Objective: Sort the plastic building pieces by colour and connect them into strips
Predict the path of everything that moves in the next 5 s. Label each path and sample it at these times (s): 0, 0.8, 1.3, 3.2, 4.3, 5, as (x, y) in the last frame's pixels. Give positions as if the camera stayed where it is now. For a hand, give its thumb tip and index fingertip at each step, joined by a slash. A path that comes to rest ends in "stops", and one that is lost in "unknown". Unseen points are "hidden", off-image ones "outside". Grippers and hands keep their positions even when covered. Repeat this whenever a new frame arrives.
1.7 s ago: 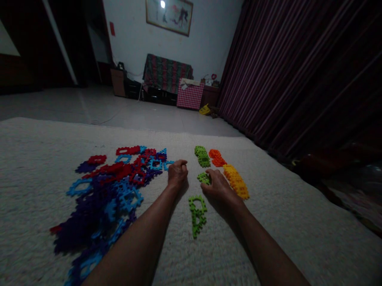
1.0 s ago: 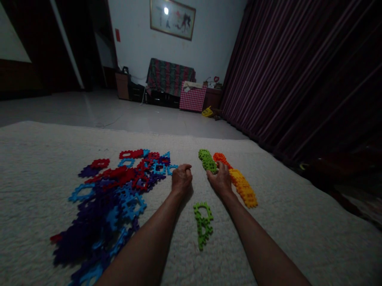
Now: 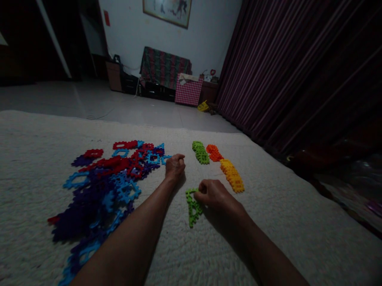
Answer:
green square frame piece: (193, 196) (203, 164) (204, 161) (203, 161) hidden hidden
green triangle piece: (194, 213) (194, 213) (194, 213) hidden (210, 164) (210, 164)
left hand: (180, 160)/(185, 157) (181, 161)/(185, 157) (181, 161)/(186, 157) (181, 161)/(186, 157) (181, 160)/(185, 156) (167, 156)/(171, 153)
right hand: (197, 193)/(200, 195) (207, 161)/(207, 161) (209, 157)/(210, 157) unknown

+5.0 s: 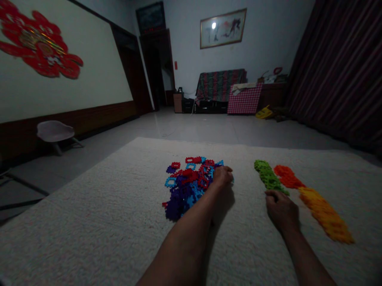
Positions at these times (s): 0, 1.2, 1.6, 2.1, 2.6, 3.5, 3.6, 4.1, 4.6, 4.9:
red solid square piece: (187, 173) hidden (211, 175) (230, 189) stops
red square frame piece: (190, 160) (190, 160) (190, 160) (190, 160) (198, 161) (231, 184) (231, 184) (231, 184) hidden hidden
red square piece: (198, 160) (198, 160) (198, 160) hidden hidden hidden hidden (211, 161) (230, 183) (230, 183)
left hand: (228, 175)/(232, 171) (195, 172)/(199, 167) (210, 169)/(212, 161) (206, 161)/(207, 157) (199, 164)/(196, 161) (222, 169)/(222, 160) (214, 163)/(215, 157) (209, 161)/(213, 158) (220, 166)/(222, 164) (217, 172)/(220, 173)
right hand: (270, 196)/(265, 193) (263, 193)/(257, 190) stops

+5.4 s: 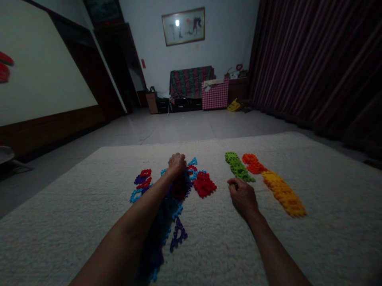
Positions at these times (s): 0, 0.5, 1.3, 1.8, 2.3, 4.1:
red frame piece: (184, 164) (192, 163) (211, 181) (211, 181) (211, 181) hidden
left hand: (183, 162)/(183, 160) (188, 160)/(186, 161) (179, 169)/(175, 172) (184, 166)/(180, 171) (174, 179)/(175, 179) (145, 183)/(142, 185)
right hand: (233, 184)/(228, 184) (233, 185)/(228, 184) (233, 185)/(228, 183) (233, 185)/(228, 184) (233, 185)/(227, 183) (167, 185)/(162, 180)

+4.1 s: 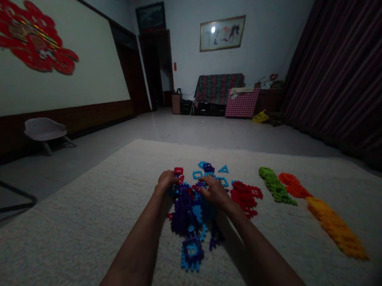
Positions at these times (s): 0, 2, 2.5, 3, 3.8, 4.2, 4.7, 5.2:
red square frame piece: (178, 171) (192, 172) (215, 189) (248, 196) hidden hidden hidden hidden
red toothed piece: (171, 216) (171, 216) hidden hidden hidden hidden hidden (180, 198)
purple solid square piece: (180, 222) (180, 222) hidden hidden hidden (171, 211) (183, 211) (169, 194)
left hand: (179, 180)/(175, 181) (185, 168)/(189, 167) (207, 176)/(210, 170) (192, 214)/(192, 191) (172, 185)/(174, 190) (171, 220)/(169, 213) (184, 220)/(183, 197) (184, 202)/(183, 200)
right hand: (204, 187)/(198, 181) (192, 170)/(189, 167) (214, 181)/(214, 180) (254, 184)/(256, 181) (210, 199)/(202, 193) (210, 195)/(204, 190) (212, 187)/(208, 188) (210, 195)/(208, 194)

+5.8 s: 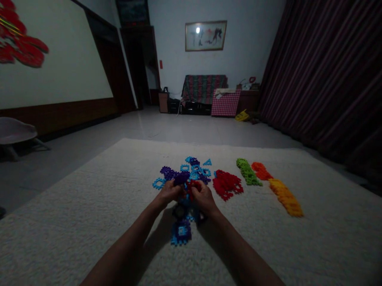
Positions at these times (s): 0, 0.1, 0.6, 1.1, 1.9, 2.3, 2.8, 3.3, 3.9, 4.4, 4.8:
red toothed piece: (190, 188) (203, 185) (232, 193) (230, 192) hidden hidden hidden hidden hidden hidden hidden
left hand: (184, 186)/(183, 189) (179, 184)/(179, 187) (206, 174)/(208, 172) (215, 174)/(214, 174) (202, 180)/(204, 178) (205, 205)/(207, 198) (203, 193)/(206, 186) (226, 172)/(227, 170) (223, 170)/(223, 175) (220, 167)/(220, 171) (219, 166)/(219, 170)
right hand: (193, 186)/(192, 184) (202, 187)/(201, 182) (231, 191)/(229, 185) (232, 189)/(230, 186) (231, 189)/(229, 186) (231, 189)/(229, 186) (232, 188)/(230, 185) (236, 187)/(234, 184) (236, 188)/(233, 189) (240, 196)/(235, 194) (243, 193)/(240, 194)

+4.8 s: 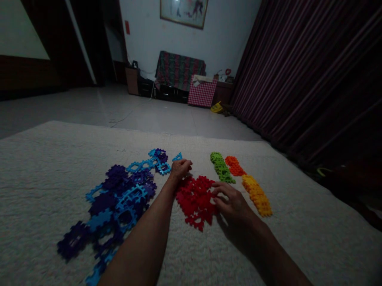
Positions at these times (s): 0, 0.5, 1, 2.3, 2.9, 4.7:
red square frame piece: hidden (201, 166) (198, 161) stops
red square frame piece: hidden hidden hidden (185, 184) hidden (198, 157)
left hand: (190, 162)/(191, 167) (186, 158)/(187, 163) (185, 155)/(186, 161) (182, 154)/(183, 157) stops
right hand: (217, 196)/(214, 198) (205, 167)/(201, 165) (202, 165)/(198, 163) (184, 190)/(185, 185) unknown

